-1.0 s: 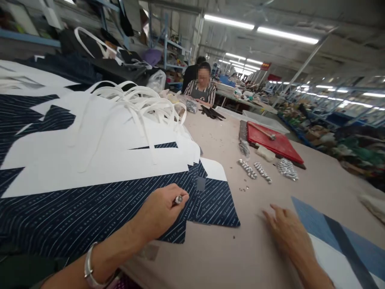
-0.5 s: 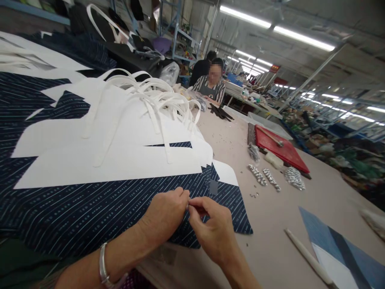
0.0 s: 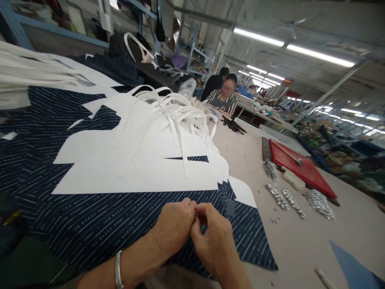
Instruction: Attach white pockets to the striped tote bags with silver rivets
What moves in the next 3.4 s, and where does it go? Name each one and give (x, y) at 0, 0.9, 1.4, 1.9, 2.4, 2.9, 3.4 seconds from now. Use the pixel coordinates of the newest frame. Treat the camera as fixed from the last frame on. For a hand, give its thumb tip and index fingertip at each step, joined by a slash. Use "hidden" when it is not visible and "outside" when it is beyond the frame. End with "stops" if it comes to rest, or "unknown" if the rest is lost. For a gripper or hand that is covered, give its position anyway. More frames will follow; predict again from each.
navy striped tote panel with white band and handle: (138, 205) (152, 206) (151, 212) (150, 226) (148, 241) outside outside
bunch of silver rivets: hidden (162, 162) (166, 176) (157, 175) (154, 188) (193, 200) (214, 213)
small silver rivet: hidden (208, 212) (210, 219) (210, 219) (210, 218) (245, 250) (220, 283)
left hand: (188, 213)/(192, 214) (162, 170)/(163, 164) (165, 186)/(167, 175) (159, 188)/(159, 171) (156, 202)/(157, 183) (201, 221)/(194, 216) (214, 237)/(210, 227)
right hand: (197, 220)/(191, 213) (207, 210)/(204, 203) (210, 217)/(207, 217) (210, 218)/(207, 218) (210, 219)/(208, 218) (245, 256)/(240, 247) outside/(219, 286)

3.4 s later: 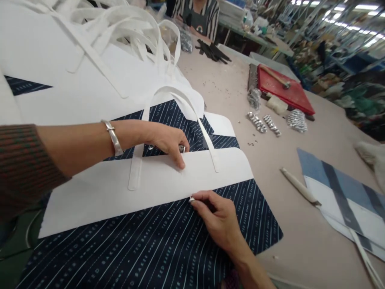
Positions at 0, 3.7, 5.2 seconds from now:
navy striped tote panel with white band and handle: (156, 217) hidden (179, 180)
right hand: (195, 202)/(191, 201) (247, 145)/(250, 143) (207, 164)/(207, 169)

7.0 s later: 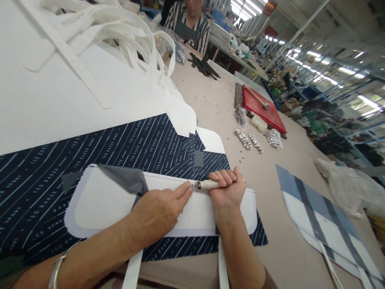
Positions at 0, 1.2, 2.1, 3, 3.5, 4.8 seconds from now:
navy striped tote panel with white band and handle: (165, 202) (160, 202) (158, 203) (159, 201) (149, 202) (274, 219)
white-handled hand tool: (217, 184) (218, 179) (197, 172) (185, 175) (229, 178) (317, 233)
small metal washer: (192, 185) (192, 184) (188, 183) (188, 185) (188, 186) (234, 182)
left hand: (175, 202)/(191, 191) (172, 204)/(191, 192) (177, 204)/(187, 195) (176, 204)/(183, 202) (175, 203)/(179, 205) unknown
right hand: (237, 164)/(235, 183) (228, 161)/(229, 181) (184, 156)/(195, 177) (171, 163)/(187, 179) (206, 157)/(211, 182) (310, 237)/(297, 219)

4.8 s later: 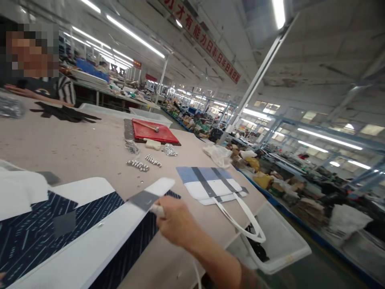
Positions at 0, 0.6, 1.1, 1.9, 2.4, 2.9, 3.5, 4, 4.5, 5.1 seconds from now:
navy striped tote panel with white band and handle: (96, 241) (205, 181) (209, 184) stops
navy striped tote panel with white band and handle: (24, 221) (24, 221) (24, 221) (24, 221) hidden hidden outside outside hidden hidden
white-handled hand tool: (162, 212) (236, 186) hidden hidden hidden hidden (186, 205) stops
small silver rivet: hidden hidden hidden hidden hidden hidden (39, 287) outside outside outside
right hand: (166, 217)/(155, 212) (230, 185)/(231, 182) (194, 195)/(193, 193) outside unknown

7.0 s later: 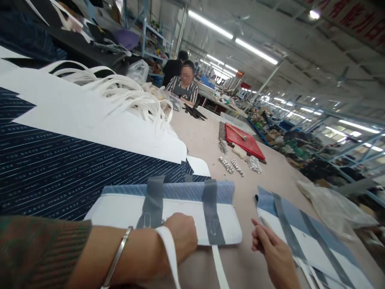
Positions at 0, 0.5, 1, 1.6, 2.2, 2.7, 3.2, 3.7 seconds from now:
navy striped tote panel with white band and handle: (168, 213) (169, 209) (169, 209) (165, 209) (165, 209) (158, 206) (162, 210) (164, 209)
white-handled hand tool: (269, 230) (269, 230) (269, 230) (269, 230) (269, 230) (271, 230) (223, 200) (200, 196)
right hand: (256, 225)/(251, 222) (196, 197)/(191, 198) (182, 197)/(184, 199) (183, 197)/(179, 199) (181, 197)/(182, 198) (263, 219)/(266, 221) (238, 190)/(238, 195) (219, 182)/(214, 192)

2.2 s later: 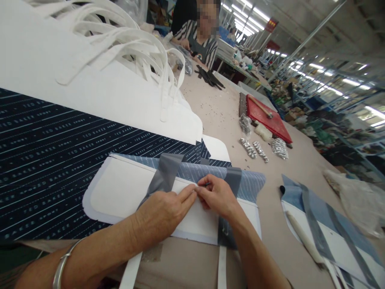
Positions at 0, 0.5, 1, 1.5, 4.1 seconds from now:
navy striped tote panel with white band and handle: (177, 201) (169, 196) (174, 201) (177, 200) (181, 200)
white-handled hand tool: (303, 236) (307, 233) (258, 200) (222, 189) (175, 170)
left hand: (180, 204)/(195, 194) (175, 200)/(195, 193) (177, 203)/(196, 194) (180, 205)/(197, 194) (179, 206)/(191, 206)
right hand: (197, 189)/(198, 189) (296, 218)/(298, 219) (280, 190)/(278, 195) (247, 173)/(241, 185) (166, 159)/(173, 177)

